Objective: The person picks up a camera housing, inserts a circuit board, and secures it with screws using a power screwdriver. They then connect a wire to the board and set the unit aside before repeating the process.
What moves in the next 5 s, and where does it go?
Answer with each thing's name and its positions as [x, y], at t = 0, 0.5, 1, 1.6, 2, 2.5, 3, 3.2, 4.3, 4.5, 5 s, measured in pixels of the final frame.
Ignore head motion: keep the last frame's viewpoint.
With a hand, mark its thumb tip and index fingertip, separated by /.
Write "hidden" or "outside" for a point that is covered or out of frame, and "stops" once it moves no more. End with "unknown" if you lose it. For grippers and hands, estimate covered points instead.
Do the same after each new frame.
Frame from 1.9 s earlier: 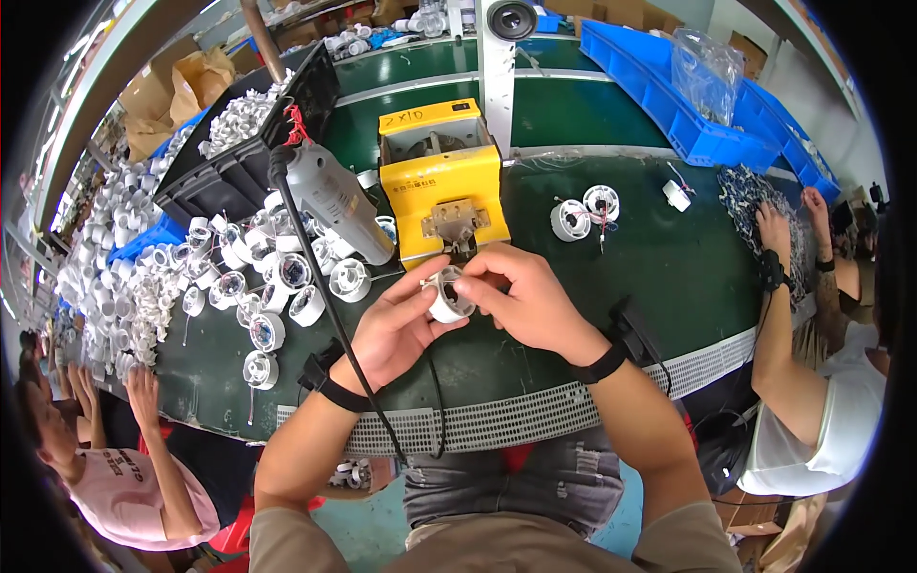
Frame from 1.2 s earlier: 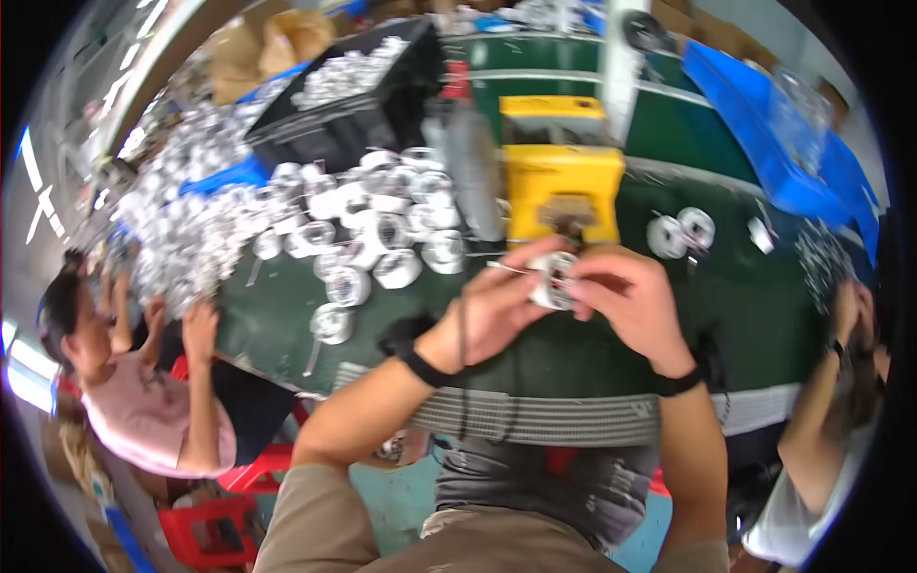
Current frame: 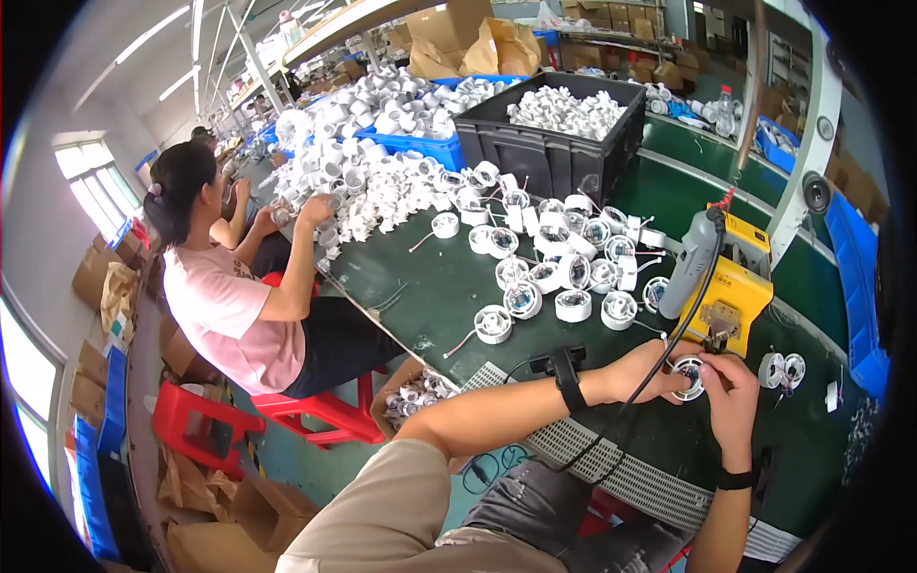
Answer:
grey power screwdriver: [691, 265] [720, 247] [801, 272] [788, 308] [775, 313] [769, 316] [767, 313] [750, 299] [689, 255] stops
white round camera housing: [688, 378] [656, 385] [671, 376] [671, 375] [670, 376] [671, 374] [675, 373] [663, 370] hidden hidden hidden
left hand: [691, 383]/[709, 354] [677, 361]/[688, 349] [676, 373]/[685, 363] [676, 370]/[685, 364] [675, 370]/[685, 363] [675, 369]/[686, 364] [679, 368]/[688, 364] [672, 362]/[679, 356] outside outside outside
right hand: [706, 369]/[710, 358] [677, 278]/[712, 249] [771, 262]/[784, 250] [760, 300]/[768, 283] [741, 317]/[750, 296] [734, 318]/[744, 296] [726, 319]/[736, 296] [711, 313]/[719, 290] [713, 539]/[722, 530] [576, 477]/[582, 470] [562, 504]/[574, 486]

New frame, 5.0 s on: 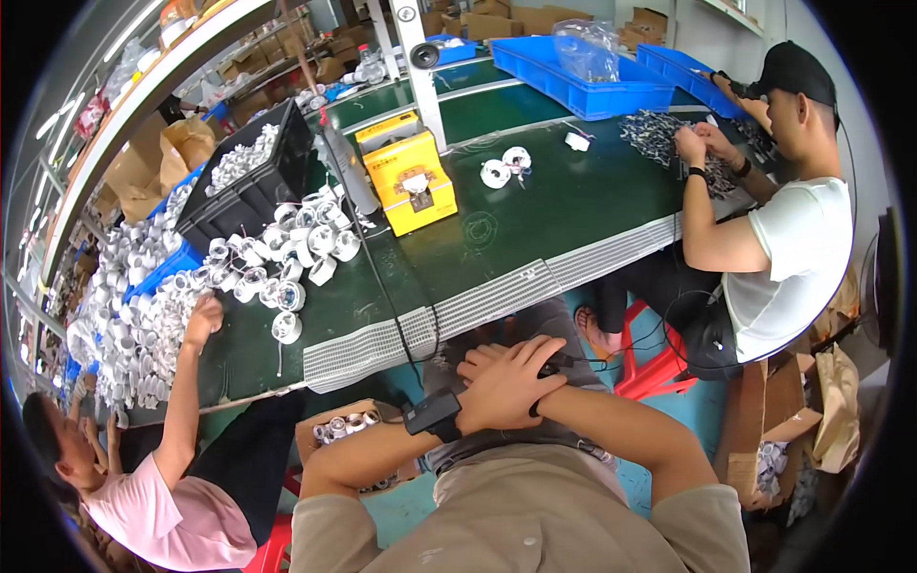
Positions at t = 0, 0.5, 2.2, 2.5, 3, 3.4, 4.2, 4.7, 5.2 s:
grey power screwdriver: [351, 169] [351, 169] [351, 169] [351, 169] [351, 169] [351, 169] [348, 176] [431, 102] [424, 106]
white round camera housing: hidden hidden [426, 246] [432, 248] [428, 241] [428, 241] [443, 257] [434, 251] [433, 252]
left hand: [536, 418]/[565, 385] [435, 313]/[413, 281] [399, 225]/[435, 230] [417, 229]/[440, 227] [416, 231]/[424, 210] [417, 228]/[428, 207] [440, 241]/[443, 229] [429, 242]/[434, 237] [428, 243]/[433, 239]
right hand: [472, 395]/[465, 378] [548, 186]/[553, 179] [443, 247]/[447, 247] [442, 248]/[442, 240] [442, 235]/[435, 228] [444, 245]/[438, 234] [361, 213]/[362, 170] [422, 110]/[423, 100] [413, 118]/[414, 111]

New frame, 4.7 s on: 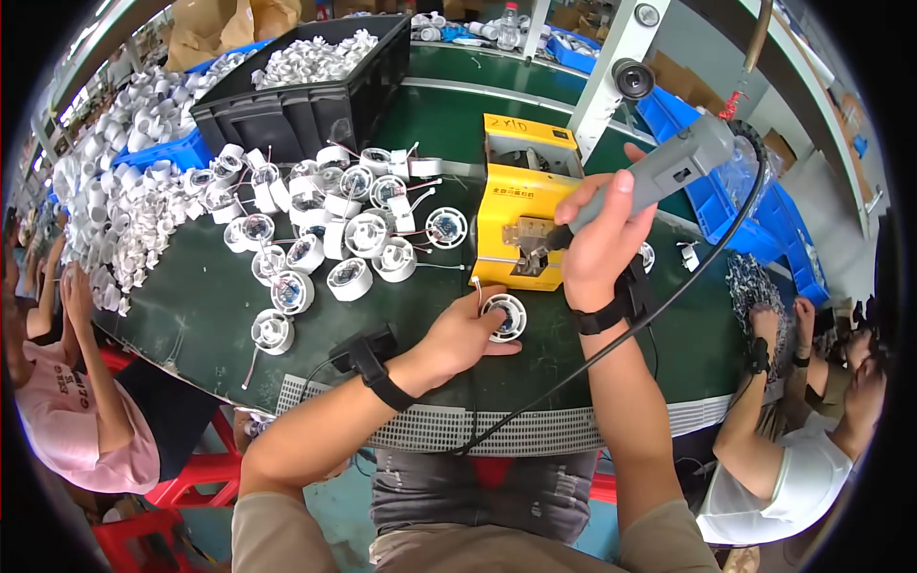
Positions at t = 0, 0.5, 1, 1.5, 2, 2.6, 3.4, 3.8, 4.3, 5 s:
grey power screwdriver: [652, 175] [633, 168] [627, 215] [611, 236] [605, 242] [593, 236] [581, 244] [475, 191] stops
white round camera housing: [503, 317] [501, 316] [498, 312] [498, 312] [498, 311] [498, 309] [438, 276] hidden hidden hidden
white round camera housing: [615, 263] [615, 263] [615, 263] [615, 263] [615, 263] [615, 263] [615, 263] [615, 263] [615, 263] [589, 269]
left hand: [506, 308]/[509, 293] [504, 308]/[506, 294] [499, 305]/[507, 292] [499, 302]/[511, 296] [500, 298]/[510, 294] [497, 298]/[510, 294] [440, 278]/[441, 259] [411, 240]/[385, 195] [424, 249]/[417, 222] [488, 300]/[477, 304]
right hand: [627, 168]/[621, 145] [606, 167]/[601, 148] [606, 213]/[593, 188] [589, 239]/[574, 206] [594, 246]/[574, 207] [576, 246]/[560, 210] [570, 262]/[564, 220] [581, 238]/[581, 224] [604, 288]/[616, 275] [580, 286]/[599, 282]

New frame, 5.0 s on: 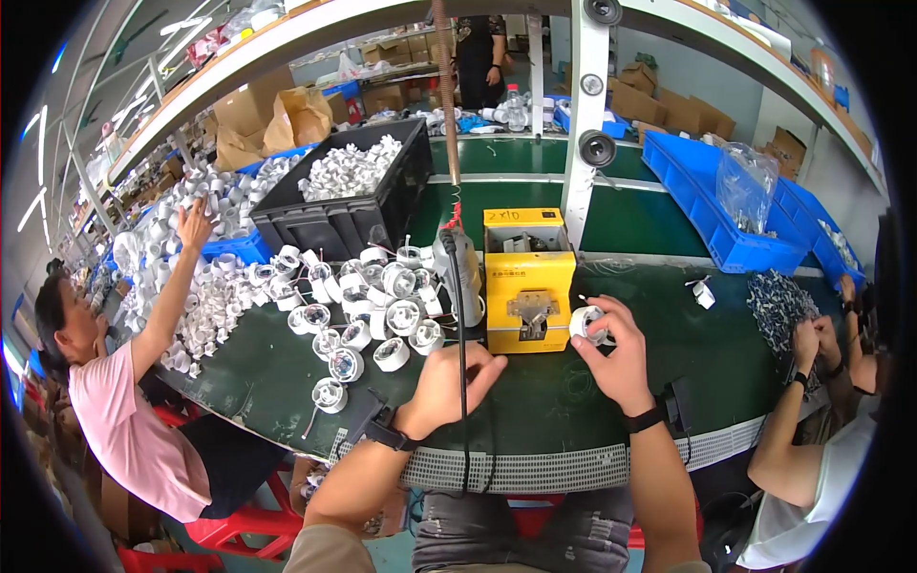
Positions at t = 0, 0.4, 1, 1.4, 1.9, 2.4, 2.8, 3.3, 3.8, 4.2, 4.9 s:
grey power screwdriver: [458, 275] [458, 275] [458, 275] [458, 275] [458, 275] [458, 275] [458, 275] [458, 275] [458, 275] [498, 257] [592, 234]
white round camera housing: [587, 325] [535, 370] [516, 368] [511, 370] [515, 372] [508, 359] [516, 370] [517, 370] [518, 373] [508, 387] [508, 376]
left hand: [499, 362]/[492, 367] [523, 376]/[541, 362] [519, 401]/[527, 346] [498, 352]/[521, 347] [504, 353]/[525, 345] [495, 354]/[513, 339] [503, 368]/[528, 336] [507, 368]/[524, 328] [526, 375]/[532, 346] [517, 373]/[529, 358] [511, 370]/[520, 360]
right hand: [582, 341]/[598, 335] [530, 392]/[549, 379] [543, 366]/[537, 360] [540, 375]/[539, 378] [532, 376]/[537, 375] [545, 369]/[547, 361] [530, 376]/[528, 363] [524, 375]/[534, 356] [534, 342]/[539, 325] [465, 288]/[494, 245] [554, 235]/[561, 216]

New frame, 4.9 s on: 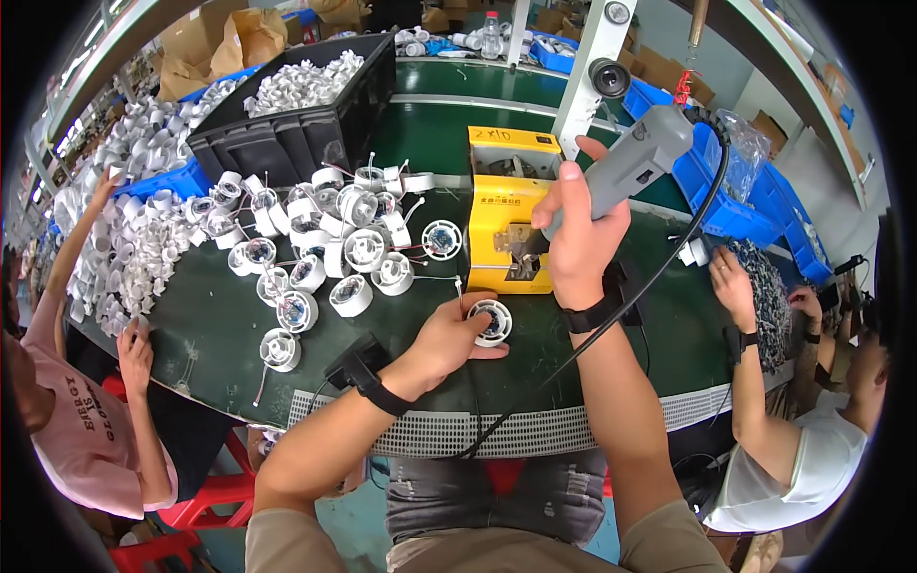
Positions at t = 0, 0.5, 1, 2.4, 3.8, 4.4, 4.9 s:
grey power screwdriver: [626, 169] [617, 169] [624, 189] [578, 229] [452, 201] stops
white round camera housing: [600, 286] [600, 286] [600, 286] [600, 286] [534, 340] [492, 310] [505, 321]
right hand: [571, 163]/[573, 144] [565, 166]/[567, 151] [570, 190]/[569, 179] [532, 231]/[532, 220] [543, 363]/[543, 309] [520, 315]/[516, 293] [525, 317]/[517, 310]

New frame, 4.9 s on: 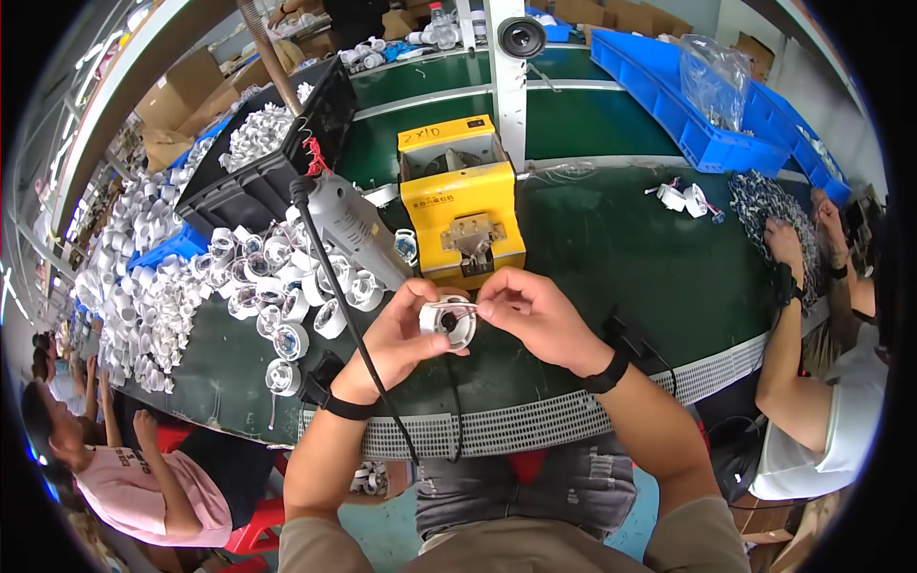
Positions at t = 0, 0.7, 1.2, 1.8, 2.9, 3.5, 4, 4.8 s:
grey power screwdriver: [355, 229] [355, 229] [355, 229] [355, 229] [355, 229] [499, 143] [504, 143] [473, 219]
left hand: [446, 339]/[438, 294] [424, 290]/[454, 282] [425, 295]/[449, 278] [444, 321]/[459, 270] [467, 320]/[476, 291] [470, 313]/[478, 294] [470, 312]/[478, 294] [463, 307]/[476, 294]
right hand: [483, 311]/[478, 304] [473, 327]/[486, 326] [496, 305]/[495, 284] [475, 324]/[474, 307] [419, 263]/[432, 207] [485, 161]/[510, 121] [487, 163]/[508, 127] [461, 246]/[480, 195]

